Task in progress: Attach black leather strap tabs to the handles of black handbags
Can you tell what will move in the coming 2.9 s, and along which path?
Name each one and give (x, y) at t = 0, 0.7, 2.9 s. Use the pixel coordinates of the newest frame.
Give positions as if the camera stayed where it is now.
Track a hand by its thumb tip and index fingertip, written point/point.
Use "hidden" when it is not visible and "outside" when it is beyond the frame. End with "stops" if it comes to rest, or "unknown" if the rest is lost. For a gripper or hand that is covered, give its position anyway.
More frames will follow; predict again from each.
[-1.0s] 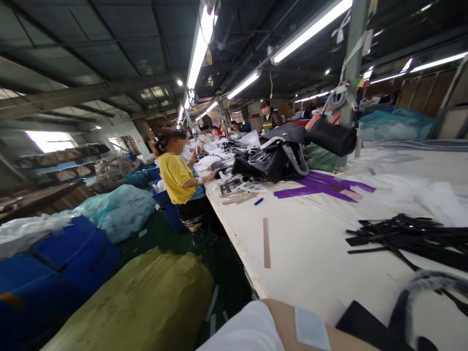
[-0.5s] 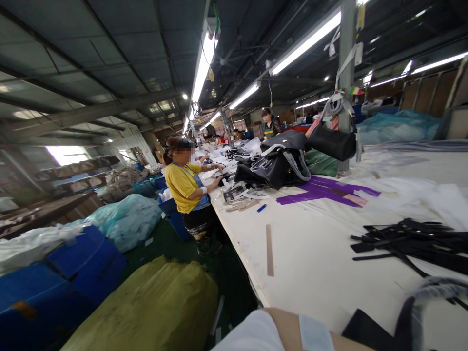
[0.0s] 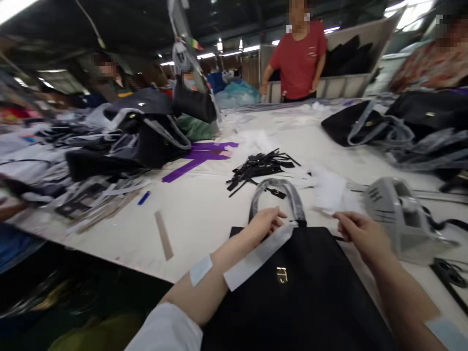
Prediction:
black handbag with wrapped handles: (292, 292) (288, 295) (104, 98)
left hand: (282, 206)/(287, 217) (248, 210)/(239, 201) (299, 219)/(286, 201)

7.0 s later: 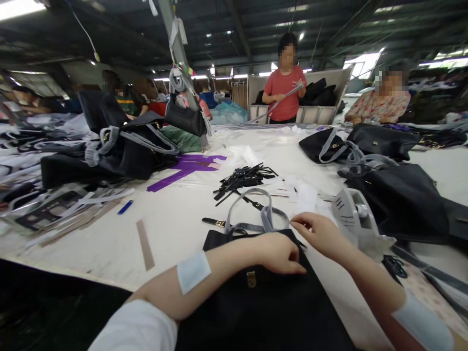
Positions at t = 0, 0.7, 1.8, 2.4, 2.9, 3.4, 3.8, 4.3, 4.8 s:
black handbag with wrapped handles: (260, 297) (251, 255) (257, 261) (261, 246) (256, 279) stops
black leather strap tab with gold ring: hidden (258, 207) (249, 212) (271, 234) (278, 227) (282, 225) (282, 229) (279, 228) (277, 240)
left hand: (307, 277)/(293, 273) (309, 281)/(300, 279) (257, 195)/(263, 209) (276, 232)/(272, 241) (275, 217)/(271, 234) (280, 223)/(279, 224) (278, 221)/(278, 223) (278, 229)/(278, 226) (262, 237)/(272, 238)
right hand: (291, 224)/(289, 227) (252, 200)/(254, 206) (266, 228)/(272, 227) (273, 220)/(273, 232) (285, 224)/(282, 228) (283, 224)/(285, 229) (285, 230)/(286, 238) (278, 228)/(280, 230) (274, 234)/(281, 242)

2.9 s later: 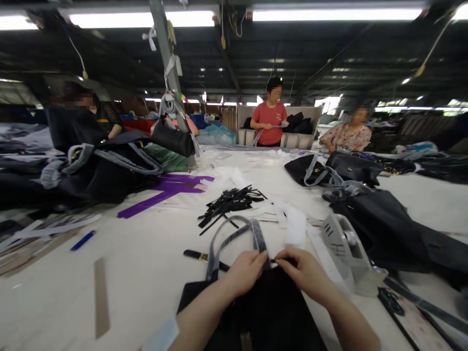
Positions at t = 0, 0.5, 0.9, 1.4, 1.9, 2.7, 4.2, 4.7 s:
black leather strap tab with gold ring: (272, 263) (277, 260) (276, 265) (273, 263) (272, 280) (277, 255) (276, 265) (270, 253)
left hand: (268, 251)/(265, 272) (275, 259)/(273, 258) (272, 255)/(271, 258) (272, 265)/(272, 261) (256, 278)/(266, 279) (271, 260)/(269, 258) (275, 261)/(265, 262) (266, 246)/(260, 246)
right hand: (279, 258)/(276, 263) (278, 259)/(279, 265) (281, 267)/(281, 276) (272, 265)/(275, 267) (268, 272)/(276, 281) (280, 258)/(279, 264) (275, 263)/(274, 263) (275, 262)/(278, 268)

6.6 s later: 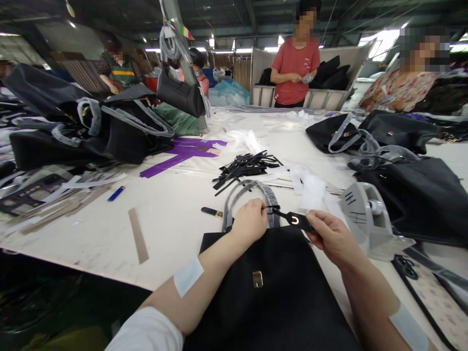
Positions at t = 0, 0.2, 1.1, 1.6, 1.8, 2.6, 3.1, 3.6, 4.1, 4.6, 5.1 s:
black leather strap tab with gold ring: (296, 220) (292, 233) (295, 250) (295, 250) (295, 250) (300, 236) (306, 213) (302, 217) (297, 221) (285, 226) (276, 231)
white protective sleeve strip: hidden hidden hidden (302, 179) (294, 176) (251, 249) (259, 257) (258, 253) (261, 251) (257, 278) (246, 291)
left hand: (264, 208)/(265, 208) (271, 202)/(272, 202) (252, 192)/(256, 197) (258, 195)/(262, 198) (266, 202)/(267, 191) (280, 219)/(274, 223) (291, 235)/(278, 243) (290, 234)/(280, 240) (291, 237)/(284, 242) (291, 239)/(286, 245) (286, 240)/(280, 256)
right hand: (306, 215)/(312, 230) (295, 241)/(309, 249) (315, 206)/(311, 224) (294, 183)/(295, 185) (301, 185)/(297, 189) (285, 222)/(286, 240) (315, 208)/(307, 203) (310, 210)/(305, 212) (301, 216)/(302, 223) (291, 223)/(291, 228) (281, 228)/(277, 226)

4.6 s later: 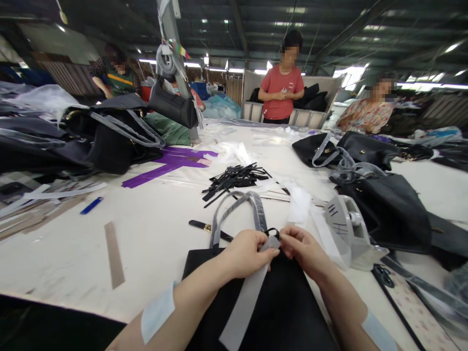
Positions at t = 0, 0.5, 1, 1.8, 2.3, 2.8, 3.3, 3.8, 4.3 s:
black leather strap tab with gold ring: (275, 239) (266, 244) (258, 253) (262, 240) (264, 243) (262, 244) (259, 244) stops
white protective sleeve strip: (247, 296) (235, 312) (224, 311) (229, 282) (231, 283) (247, 258) (256, 251) stops
left hand: (281, 252)/(276, 259) (276, 254)/(270, 271) (257, 257)/(253, 276) (256, 241)/(255, 258) (261, 243)/(258, 262) (259, 240)/(258, 255) (258, 244)/(257, 261) (260, 246)/(258, 263) (257, 247)/(262, 256)
right hand: (280, 236)/(280, 241) (271, 241)/(267, 239) (259, 246)/(254, 244) (267, 237)/(262, 235) (265, 242)/(266, 241) (266, 239)/(266, 240) (261, 242)/(256, 244) (261, 241)/(252, 239) (261, 243)/(258, 247)

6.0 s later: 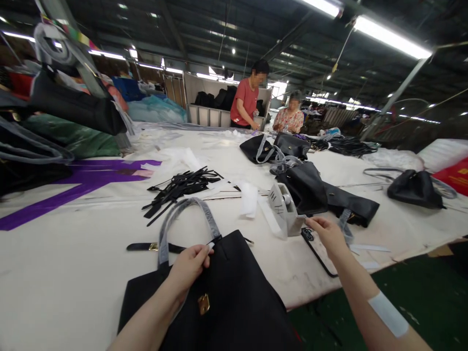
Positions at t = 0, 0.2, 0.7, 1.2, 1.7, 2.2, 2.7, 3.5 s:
black leather strap tab with gold ring: hidden (211, 245) (214, 247) (214, 249) (215, 250) (215, 254) (225, 258) (224, 256)
white protective sleeve strip: hidden (187, 289) (212, 250) (212, 252) (214, 252) (212, 255) (214, 288) (223, 259)
right hand: (304, 219)/(305, 223) (303, 227)/(304, 232) (247, 226)/(246, 227) (211, 252)/(220, 258) (213, 254)/(221, 260) (214, 258)/(219, 263) (215, 263)/(228, 269) (217, 259)/(226, 269)

